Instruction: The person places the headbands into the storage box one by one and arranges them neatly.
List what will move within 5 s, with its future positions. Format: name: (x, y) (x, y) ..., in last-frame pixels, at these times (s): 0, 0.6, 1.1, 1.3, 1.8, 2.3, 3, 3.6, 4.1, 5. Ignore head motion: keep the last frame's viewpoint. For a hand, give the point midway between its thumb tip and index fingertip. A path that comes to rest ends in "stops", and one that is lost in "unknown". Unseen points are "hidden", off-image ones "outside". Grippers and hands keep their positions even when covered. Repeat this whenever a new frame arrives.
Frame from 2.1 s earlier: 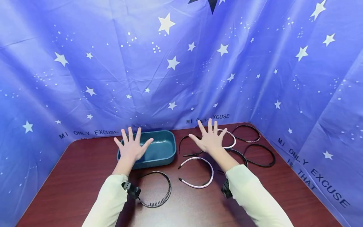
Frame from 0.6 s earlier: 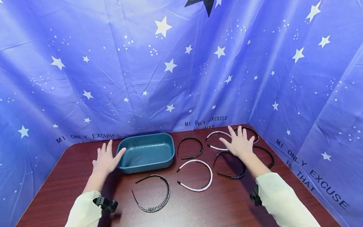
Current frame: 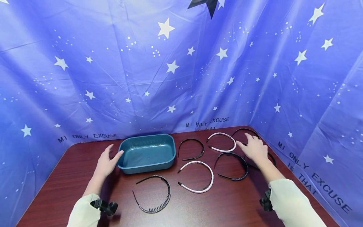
plain black headband: (260, 159) (260, 159) (260, 159) (260, 159) (260, 159) (260, 159) (259, 160) (259, 160) (259, 158) (253, 148)
right hand: (245, 138) (262, 147) (267, 154) (268, 156) (264, 161) (265, 168) (267, 174) (267, 173) (267, 169) (258, 159)

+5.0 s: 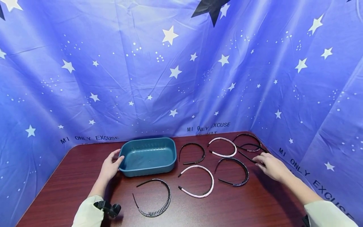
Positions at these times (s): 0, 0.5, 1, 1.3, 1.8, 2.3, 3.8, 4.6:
plain black headband: (254, 153) (246, 151) (238, 149) (234, 148) (229, 146) (221, 144) (193, 143) (179, 143)
right hand: (258, 164) (250, 161) (243, 158) (238, 158) (234, 155) (225, 153) (195, 154) (183, 154)

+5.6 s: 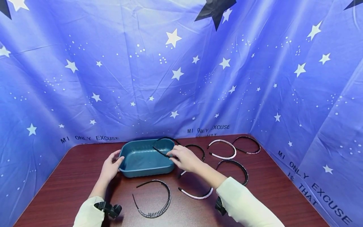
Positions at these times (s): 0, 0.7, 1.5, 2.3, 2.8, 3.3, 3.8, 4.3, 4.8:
plain black headband: (167, 148) (159, 149) (157, 151) (157, 154) stops
right hand: (170, 159) (162, 161) (160, 161) (159, 162) (160, 163) stops

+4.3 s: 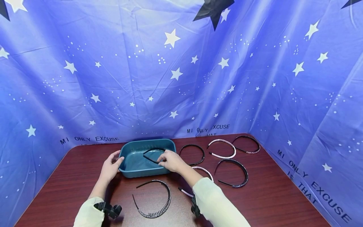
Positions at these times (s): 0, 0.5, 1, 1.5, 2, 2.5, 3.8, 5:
right hand: (160, 165) (160, 165) (160, 165) (160, 165) (160, 164) (160, 162) (191, 155) (227, 160)

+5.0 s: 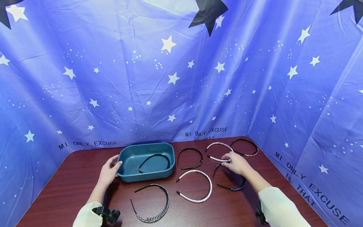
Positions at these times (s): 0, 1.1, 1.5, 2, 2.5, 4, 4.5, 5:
dark purple toothed headband: (229, 177) (229, 176) (230, 175) (231, 174) (231, 169) (224, 160) (219, 159) (214, 157)
right hand: (225, 163) (237, 166) (239, 165) (241, 162) (242, 158) (238, 151) (233, 150) (228, 149)

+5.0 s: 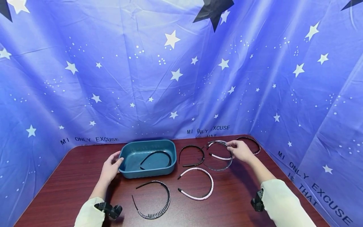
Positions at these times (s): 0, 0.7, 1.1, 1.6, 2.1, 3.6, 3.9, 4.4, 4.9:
dark purple toothed headband: (217, 156) (209, 155) (204, 154) (200, 154) (193, 153) (176, 153) (172, 152) (168, 151) (161, 153)
right hand: (230, 147) (223, 146) (219, 145) (214, 145) (207, 144) (190, 143) (185, 143) (181, 142) (175, 143)

